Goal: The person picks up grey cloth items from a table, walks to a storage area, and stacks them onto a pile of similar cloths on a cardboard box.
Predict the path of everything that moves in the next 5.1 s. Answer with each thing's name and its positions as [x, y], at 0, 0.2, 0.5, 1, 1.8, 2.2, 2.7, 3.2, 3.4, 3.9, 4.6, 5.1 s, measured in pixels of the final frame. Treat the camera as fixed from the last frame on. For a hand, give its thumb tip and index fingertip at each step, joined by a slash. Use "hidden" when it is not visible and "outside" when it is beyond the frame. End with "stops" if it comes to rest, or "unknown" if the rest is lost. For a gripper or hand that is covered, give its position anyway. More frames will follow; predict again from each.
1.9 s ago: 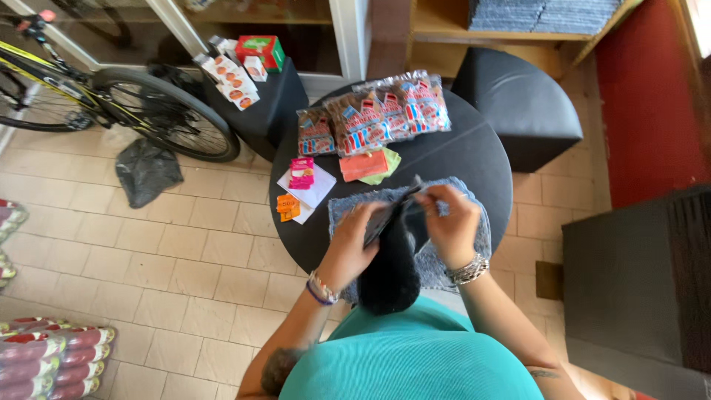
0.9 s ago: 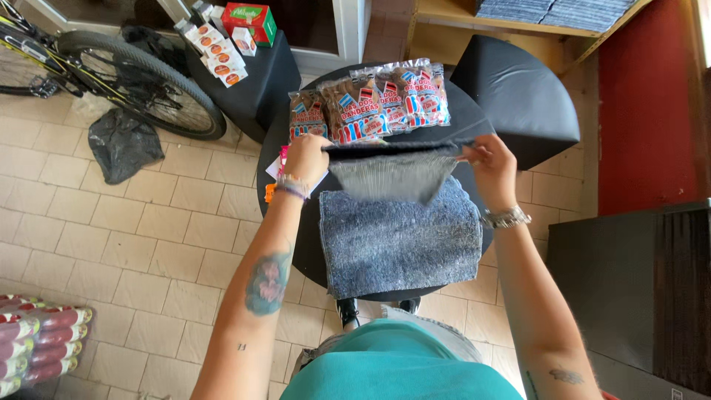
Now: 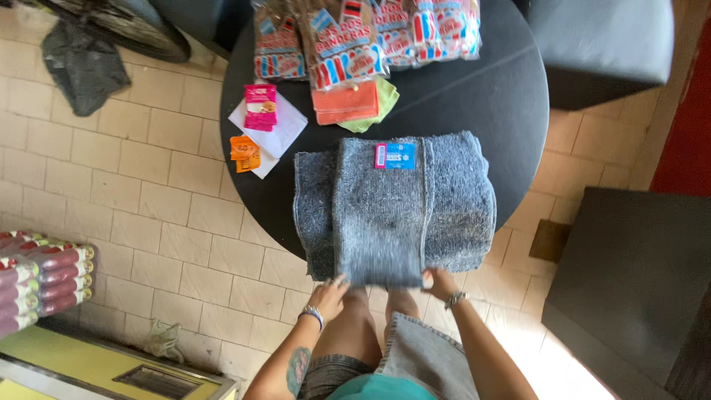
grey cloth with blue label: [382, 211] [383, 208] [381, 207] [380, 201] [384, 205] [384, 206] [397, 176] [381, 211] [383, 210] [382, 203] [326, 350] outside
left hand: [346, 300]/[353, 283] [335, 241]/[331, 240] [333, 176]/[335, 183] [348, 160]/[341, 157] [349, 219]/[335, 217] [342, 222]/[336, 226] [324, 206]/[323, 217] [340, 232]/[334, 238] [340, 211]/[335, 214] [347, 190]/[340, 196] outside/[294, 398] outside
right hand: [415, 291]/[416, 275] [426, 233]/[426, 227] [421, 182]/[428, 182] [427, 175]/[434, 178] [427, 213]/[437, 213] [421, 229]/[428, 235] [469, 221]/[470, 226] [426, 228]/[431, 227] [424, 206]/[434, 207] [416, 206]/[426, 203] [368, 321]/[356, 301] outside

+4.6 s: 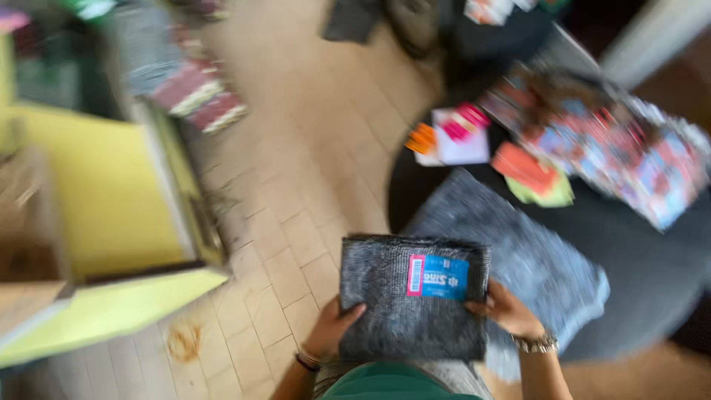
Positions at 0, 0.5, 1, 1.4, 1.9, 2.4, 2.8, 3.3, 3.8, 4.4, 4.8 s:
grey cloth with blue label: [413, 298] [242, 319] outside outside outside outside outside outside outside hidden hidden
left hand: [364, 308]/[362, 303] [190, 356]/[211, 350] outside outside outside outside outside outside outside [88, 302]/[109, 288] [264, 298]/[274, 299]
right hand: [467, 308]/[464, 290] [261, 287]/[254, 258] outside outside outside outside outside outside outside [200, 376]/[212, 368] outside

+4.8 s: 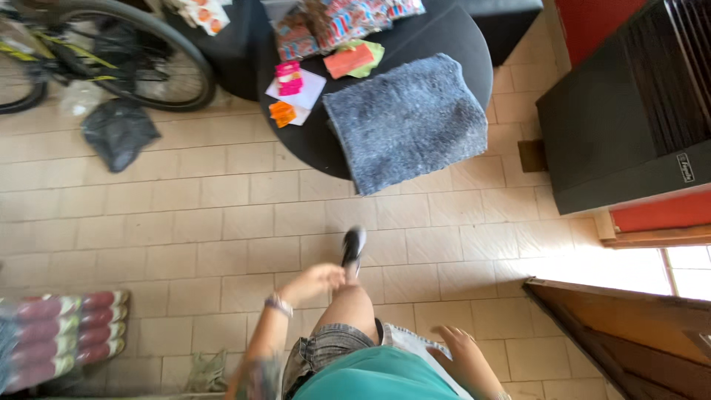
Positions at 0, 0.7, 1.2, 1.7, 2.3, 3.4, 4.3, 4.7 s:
grey cloth with blue label: [405, 122] [405, 122] [401, 124] [409, 105] [404, 43] [414, 58] [395, 103] [390, 126]
left hand: [341, 278]/[346, 273] [362, 150]/[361, 160] [383, 183]/[371, 188] [378, 152]/[372, 157] outside [381, 97]/[380, 106] [383, 166]/[386, 155] [367, 153]/[364, 159]
right hand: [428, 353]/[431, 341] [460, 191]/[472, 193] [474, 149]/[482, 146] [467, 120]/[473, 108] [428, 16]/[427, 15] outside [448, 142]/[446, 148] [425, 141]/[431, 137]

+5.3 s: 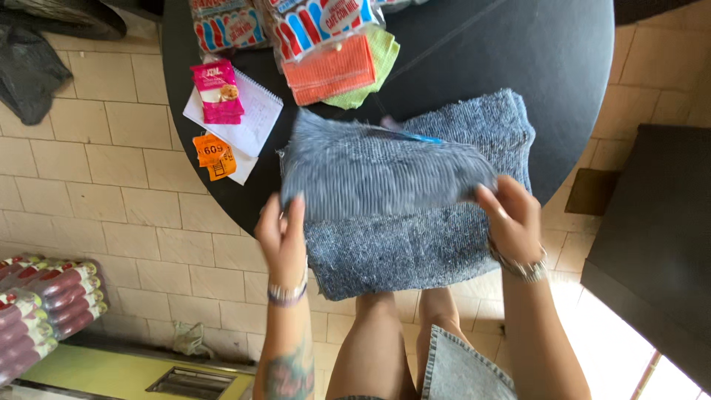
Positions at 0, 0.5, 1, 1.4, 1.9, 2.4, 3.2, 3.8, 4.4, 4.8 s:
grey cloth with blue label: [387, 172] [384, 212] [384, 212] [389, 218] [392, 360] outside outside outside outside outside
left hand: [301, 209]/[298, 208] [345, 255]/[338, 262] [340, 219]/[330, 222] [343, 225]/[338, 232] outside outside outside outside outside outside
right hand: [479, 196]/[479, 198] [436, 245]/[443, 250] [434, 204]/[441, 205] [432, 214]/[435, 213] [468, 292]/[477, 290] outside outside outside outside outside

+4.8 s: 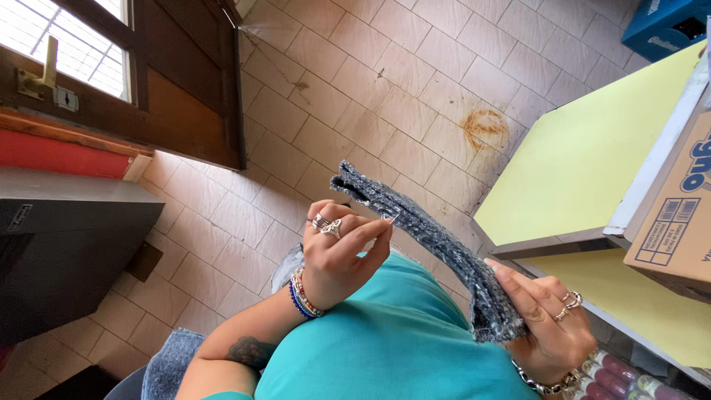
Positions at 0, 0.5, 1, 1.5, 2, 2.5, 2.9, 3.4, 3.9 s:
grey cloth with blue label: [438, 242] [434, 239] [427, 235] [418, 233] [423, 234] [414, 229] [406, 216] [432, 204] [527, 206]
left hand: [388, 228]/[387, 234] [365, 222]/[363, 227] [339, 220]/[341, 223] [311, 221]/[314, 221] [257, 202]/[263, 200] [181, 176]/[141, 159] [132, 155]/[129, 169] [362, 152]/[380, 101] [559, 117]/[561, 108]
right hand: [502, 314]/[501, 273] [502, 308]/[496, 269] [493, 297]/[491, 263] [479, 306]/[476, 264] [467, 301]/[469, 260] [461, 274]/[457, 245] [462, 246]/[471, 225] [512, 231]/[514, 214] [678, 269]/[661, 285]

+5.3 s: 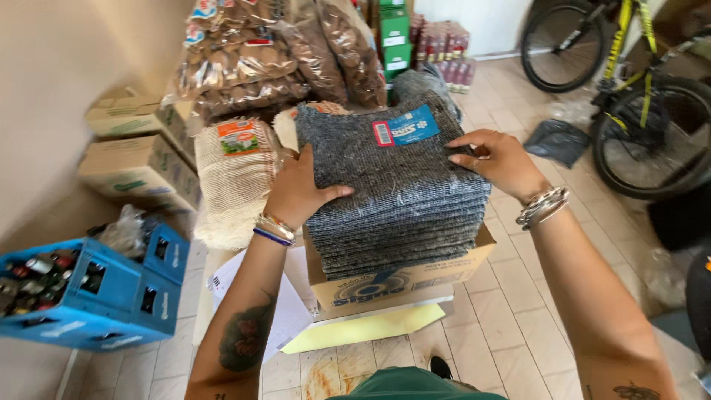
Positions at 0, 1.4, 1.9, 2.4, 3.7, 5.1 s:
grey cloth with blue label: [389, 161] [357, 155] hidden hidden hidden hidden
left hand: [352, 195]/[307, 152] [326, 205]/[331, 185] [502, 296]/[517, 289] outside outside outside
right hand: [453, 163]/[450, 146] outside unknown

